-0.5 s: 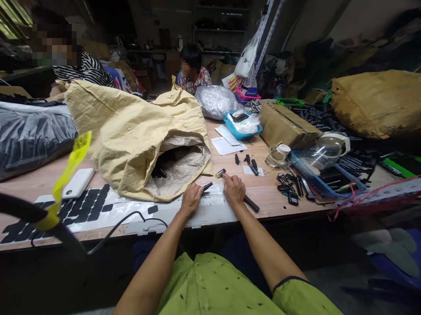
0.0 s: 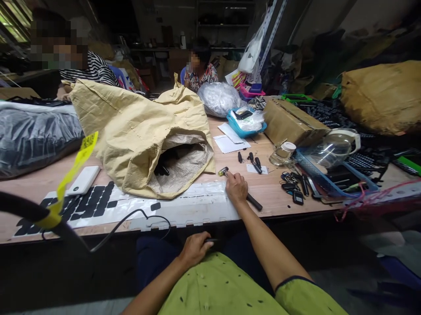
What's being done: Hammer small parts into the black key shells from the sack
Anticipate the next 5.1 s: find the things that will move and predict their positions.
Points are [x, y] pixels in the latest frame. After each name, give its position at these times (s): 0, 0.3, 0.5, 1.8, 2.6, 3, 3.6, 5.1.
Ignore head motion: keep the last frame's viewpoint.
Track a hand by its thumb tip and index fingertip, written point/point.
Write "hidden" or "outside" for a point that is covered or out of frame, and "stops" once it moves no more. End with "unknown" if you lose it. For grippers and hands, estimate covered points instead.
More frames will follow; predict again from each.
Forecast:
small hammer with black handle: [241, 190] [241, 190] [242, 191] [241, 190] [228, 197] [222, 203] [231, 194] [243, 189]
left hand: [211, 242]/[212, 241] [206, 241]/[209, 232] [215, 252]/[220, 248] [200, 191]/[200, 189] [206, 194]/[207, 190] [205, 193]/[207, 194] [205, 194]/[208, 192] [206, 242]/[209, 238]
right hand: [229, 179]/[227, 173] [230, 179]/[227, 174] [230, 180]/[227, 174] [229, 179]/[227, 174] [222, 190]/[216, 183] [215, 197]/[206, 190] [226, 189]/[219, 182] [230, 178]/[227, 172]

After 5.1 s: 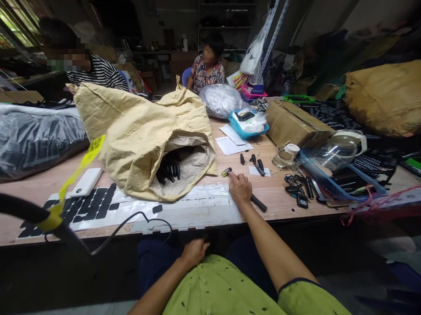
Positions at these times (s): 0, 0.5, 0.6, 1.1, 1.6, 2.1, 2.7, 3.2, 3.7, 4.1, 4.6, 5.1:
small hammer with black handle: [245, 191] [245, 191] [245, 192] [244, 191] [244, 190] [244, 191] [228, 203] [229, 204] [244, 189] stops
black key shell: hidden hidden hidden [187, 173] [205, 188] [206, 194] [206, 192] [206, 193] [206, 193] [206, 194] hidden hidden
left hand: [207, 245]/[211, 241] [189, 178]/[188, 178] [181, 172]/[178, 172] [191, 175]/[190, 175] [206, 191]/[207, 188] [206, 196]/[207, 192] [207, 195]/[209, 192] [206, 195]/[209, 193] [206, 196]/[208, 193] [206, 196]/[208, 195] [208, 243]/[210, 238] [226, 254]/[230, 249]
right hand: [232, 180]/[229, 173] [232, 180]/[229, 174] [232, 180]/[229, 174] [232, 180]/[229, 174] [231, 180]/[229, 173] [231, 180]/[229, 173] [219, 196]/[210, 189] [222, 197]/[214, 189] [233, 177]/[228, 172] [229, 179]/[227, 173] stops

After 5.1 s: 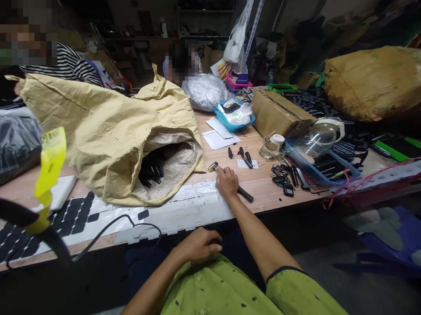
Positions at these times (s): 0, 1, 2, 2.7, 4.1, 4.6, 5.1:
small hammer with black handle: [232, 183] [232, 183] [232, 183] [221, 198] [234, 185] [229, 181] [230, 181]
black key shell: hidden hidden [198, 189] [198, 188] [200, 189] [203, 205] hidden
left hand: [220, 250]/[223, 244] [162, 171]/[158, 172] [193, 193]/[195, 189] [196, 191]/[198, 189] [197, 192]/[197, 186] [200, 210]/[204, 205] unknown
right hand: [219, 174]/[217, 168] [218, 174]/[216, 168] [217, 174]/[215, 168] [211, 191]/[204, 185] [222, 173]/[217, 168] [217, 172]/[214, 167] [217, 172]/[215, 166]

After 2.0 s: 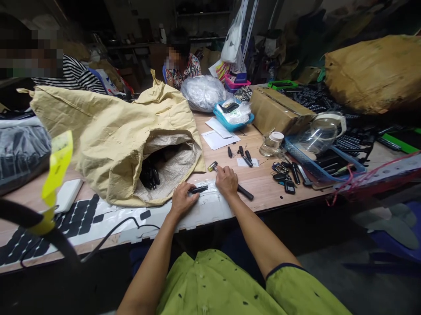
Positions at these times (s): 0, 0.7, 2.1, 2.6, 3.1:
small hammer with black handle: [232, 182] [221, 198] [234, 184] [230, 181] [231, 181]
black key shell: [199, 189] [199, 189] [201, 189] [204, 205] hidden
left hand: [195, 193]/[196, 189] [198, 191]/[199, 189] [199, 192]/[198, 187] [201, 209]/[205, 204] unknown
right hand: [218, 174]/[216, 168] [212, 190]/[205, 185] [222, 172]/[218, 168] [217, 172]/[215, 167] [218, 172]/[216, 166]

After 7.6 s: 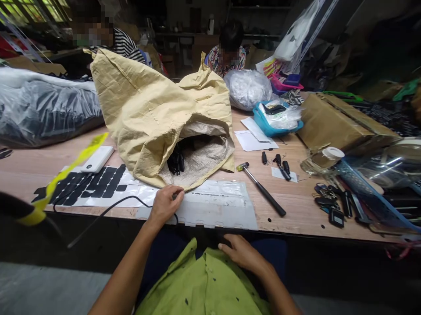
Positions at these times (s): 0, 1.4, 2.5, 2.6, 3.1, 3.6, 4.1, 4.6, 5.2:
black key shell: hidden [199, 172] [208, 195] stops
left hand: [183, 192]/[186, 193] [200, 174]/[200, 169] [208, 198]/[211, 194] stops

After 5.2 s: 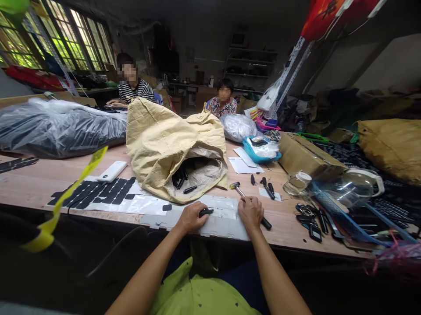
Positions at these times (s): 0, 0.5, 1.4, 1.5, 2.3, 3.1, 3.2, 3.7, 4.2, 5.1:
right hand: [242, 202]/[239, 199] [244, 202]/[241, 200] [245, 203]/[241, 200] [246, 203]/[242, 200] [244, 207]/[242, 204] [243, 207]/[240, 204] [243, 207]/[240, 204] [243, 207]/[240, 203] [243, 206]/[239, 202] [243, 210]/[241, 210]

